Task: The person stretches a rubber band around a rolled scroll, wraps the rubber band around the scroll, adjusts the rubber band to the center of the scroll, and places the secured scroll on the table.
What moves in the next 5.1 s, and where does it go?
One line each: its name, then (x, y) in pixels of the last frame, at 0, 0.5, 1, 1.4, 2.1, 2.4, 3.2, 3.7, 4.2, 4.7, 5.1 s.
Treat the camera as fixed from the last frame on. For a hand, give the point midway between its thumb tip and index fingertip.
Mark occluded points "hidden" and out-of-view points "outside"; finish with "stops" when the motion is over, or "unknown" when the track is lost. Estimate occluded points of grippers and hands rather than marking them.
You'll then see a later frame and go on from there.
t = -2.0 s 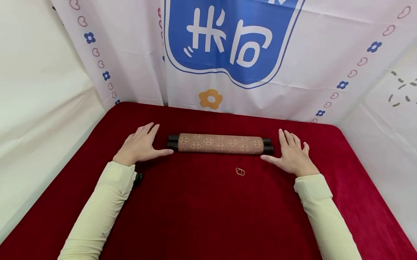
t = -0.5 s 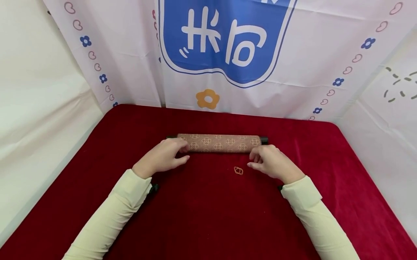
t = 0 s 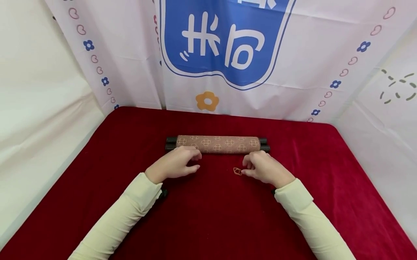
thin orange rubber band: (237, 171) (237, 171) (237, 172) (233, 170) (231, 170) (229, 169) (226, 161) (226, 160) (225, 154) (226, 157) (225, 162)
left hand: (194, 163) (215, 168) (220, 170) (221, 171) (222, 172) (215, 169) (206, 160) (208, 156) (198, 152) (199, 155) (204, 160)
right hand: (238, 171) (235, 173) (236, 174) (230, 173) (227, 171) (231, 170) (235, 162) (233, 161) (239, 157) (239, 158) (233, 163)

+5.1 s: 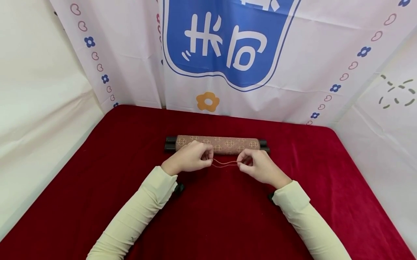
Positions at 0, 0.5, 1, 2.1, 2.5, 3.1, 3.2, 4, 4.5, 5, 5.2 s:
brown patterned rolled scroll: (218, 145) (218, 145) (218, 145) (218, 145) (217, 144) (214, 139) (213, 139) (206, 146) (198, 156) (198, 161) (199, 162)
thin orange rubber band: (225, 163) (224, 162) (248, 159) (261, 162) (260, 163) (262, 162) (263, 161) (263, 161) (262, 161) stops
left hand: (204, 160) (204, 160) (207, 155) (224, 147) (224, 145) (221, 141) (221, 139) (215, 148) (208, 157) (207, 163) (209, 163)
right hand: (233, 164) (232, 161) (249, 156) (260, 155) (258, 157) (262, 155) (262, 155) (263, 154) (261, 155) (257, 156) (256, 156)

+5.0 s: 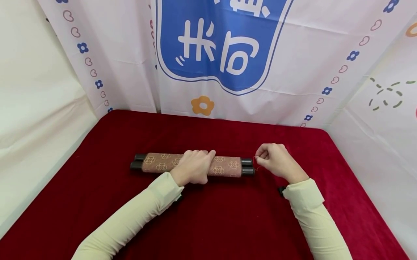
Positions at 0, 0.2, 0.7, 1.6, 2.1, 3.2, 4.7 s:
thin orange rubber band: (255, 163) (254, 163) (252, 162) (246, 156) (251, 165) (243, 163) (239, 158)
left hand: (202, 167) (204, 167) (204, 165) (201, 160) (207, 164) (210, 163) (214, 160)
right hand: (251, 159) (250, 159) (247, 159) (242, 159) (245, 157) (238, 162) (234, 163)

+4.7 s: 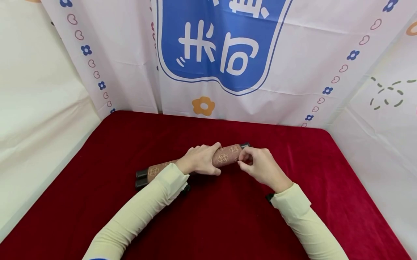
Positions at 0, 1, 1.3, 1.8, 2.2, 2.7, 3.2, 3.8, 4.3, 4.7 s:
thin orange rubber band: (238, 157) (242, 154) (240, 153) (236, 152) (238, 154) (242, 159) (238, 163) (242, 168) (250, 161) (247, 151)
left hand: (215, 160) (227, 147) (228, 150) (228, 153) (226, 152) (230, 154) (230, 151) stops
right hand: (234, 163) (239, 158) (237, 162) (233, 159) (236, 169) (242, 180) (234, 181) (234, 190) (245, 182) (251, 168)

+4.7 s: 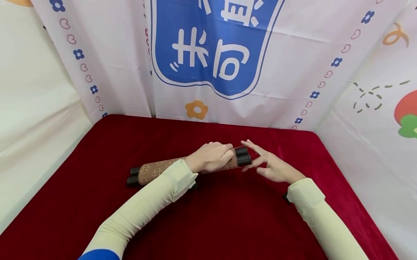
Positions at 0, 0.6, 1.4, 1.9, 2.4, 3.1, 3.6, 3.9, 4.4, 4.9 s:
brown patterned rolled scroll: (188, 165) (189, 164) (190, 169) (193, 169) (193, 169) (195, 168) (193, 168) (193, 169) (196, 167) (199, 166)
left hand: (226, 154) (226, 149) (235, 162) (225, 169) (236, 163) (231, 164) (231, 161) (222, 167) (202, 170) (190, 172)
right hand: (244, 169) (238, 153) (233, 154) (236, 156) (237, 155) (239, 155) (238, 155) (238, 154) (240, 153) (242, 152)

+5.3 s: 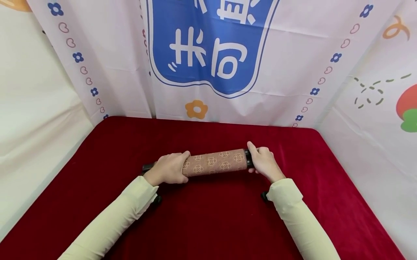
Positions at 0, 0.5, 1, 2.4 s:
brown patterned rolled scroll: (200, 165) (198, 154) (202, 149) (201, 149)
left hand: (183, 169) (180, 156) (185, 147) (163, 149)

